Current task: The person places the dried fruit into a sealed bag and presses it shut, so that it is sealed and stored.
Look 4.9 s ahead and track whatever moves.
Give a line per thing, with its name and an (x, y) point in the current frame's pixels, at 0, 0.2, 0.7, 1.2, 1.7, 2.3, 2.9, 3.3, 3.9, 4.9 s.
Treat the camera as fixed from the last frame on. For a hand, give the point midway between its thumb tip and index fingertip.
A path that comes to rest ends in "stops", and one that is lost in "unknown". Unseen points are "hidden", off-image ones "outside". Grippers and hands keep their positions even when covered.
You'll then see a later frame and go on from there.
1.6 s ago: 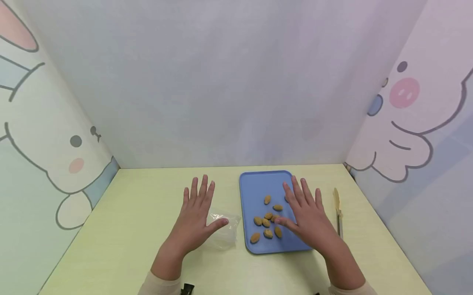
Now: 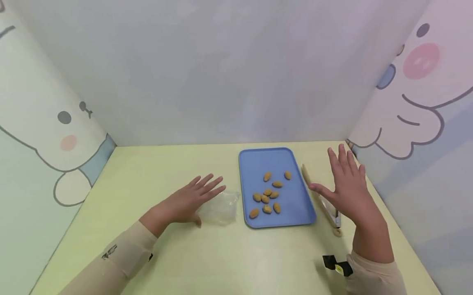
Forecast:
clear plastic zip bag: (220, 208) (220, 208) (225, 203) (218, 191) (213, 183) (212, 188) (212, 195) (212, 194) (210, 196) (209, 199)
metal tongs with beige tips: (327, 203) (327, 203) (327, 203) (329, 200) (327, 198) (327, 197) (330, 186) (333, 178) (325, 181) (321, 183)
left hand: (210, 210) (216, 214) (220, 206) (215, 195) (212, 185) (213, 188) (215, 198) (214, 196) (212, 199) (210, 204)
right hand: (324, 169) (329, 170) (335, 181) (338, 190) (336, 195) (334, 200) (340, 202) (343, 193) (335, 185) (330, 191)

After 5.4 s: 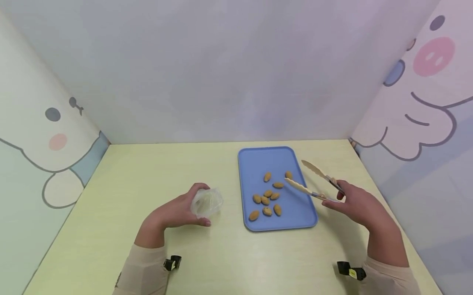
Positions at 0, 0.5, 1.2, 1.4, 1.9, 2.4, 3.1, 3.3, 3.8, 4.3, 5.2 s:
metal tongs with beige tips: (325, 189) (320, 189) (316, 189) (316, 189) (316, 187) (313, 185) (309, 186) (306, 188) (298, 191) (288, 196) (270, 206)
brown almond: (289, 175) (289, 175) (289, 175) (289, 174) (288, 170) (284, 167) (276, 168) (272, 169) (262, 174) (252, 180) (233, 194)
right hand: (332, 200) (327, 200) (324, 197) (324, 197) (324, 194) (322, 193) (316, 198) (314, 199) (306, 201) (297, 207) (279, 213)

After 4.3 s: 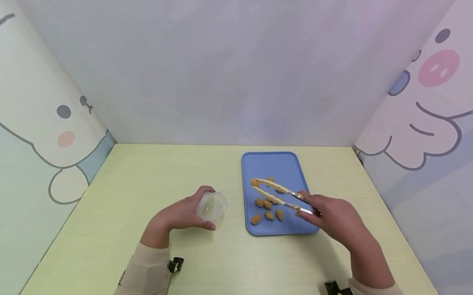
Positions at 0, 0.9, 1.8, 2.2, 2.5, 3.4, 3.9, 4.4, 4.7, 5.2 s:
metal tongs with beige tips: (291, 200) (273, 209) (255, 216) (253, 218) (252, 217) (255, 216) (278, 206) (291, 200) (294, 198) (301, 196)
brown almond: (255, 183) (236, 196) (221, 207) (218, 209) (218, 207) (213, 205) stops
right hand: (300, 211) (282, 217) (266, 224) (263, 226) (262, 225) (266, 225) (286, 214) (299, 208) (302, 206) (310, 203)

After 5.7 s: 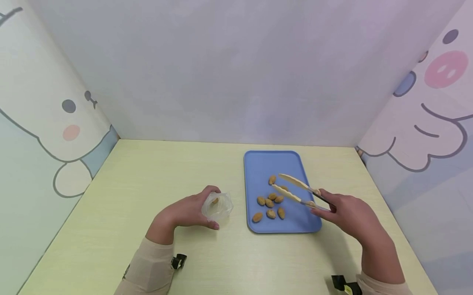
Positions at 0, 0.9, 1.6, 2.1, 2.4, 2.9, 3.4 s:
brown almond: (284, 188) (284, 188) (282, 188) (282, 187) (281, 185) (275, 183) (269, 183)

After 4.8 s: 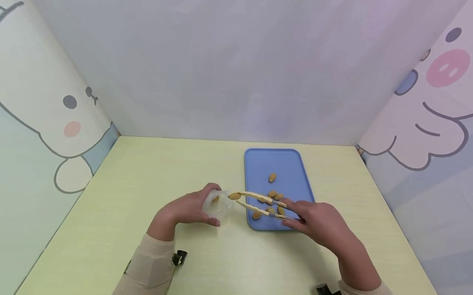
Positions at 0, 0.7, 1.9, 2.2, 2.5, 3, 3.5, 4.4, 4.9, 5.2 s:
metal tongs with beige tips: hidden (261, 212) (288, 198) (300, 193) (306, 193) (311, 198) (312, 205) (310, 209) (311, 202) (309, 198)
brown almond: (279, 197) (279, 197) (279, 197) (279, 197) (279, 197) (279, 197) (279, 197) (281, 197) (281, 189) (277, 182)

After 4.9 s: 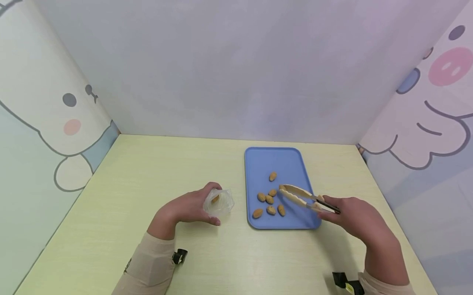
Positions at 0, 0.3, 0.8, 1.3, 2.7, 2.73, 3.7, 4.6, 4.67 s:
metal tongs with beige tips: (312, 202) (310, 198) (302, 199) (285, 202) (265, 207) (266, 206) (300, 193) (310, 194) (311, 194)
brown almond: (282, 188) (278, 181) (267, 181) (249, 188) hidden hidden hidden hidden hidden
right hand: (322, 211) (318, 207) (309, 208) (295, 214) (277, 215) (279, 215) (308, 200) (321, 203) (322, 203)

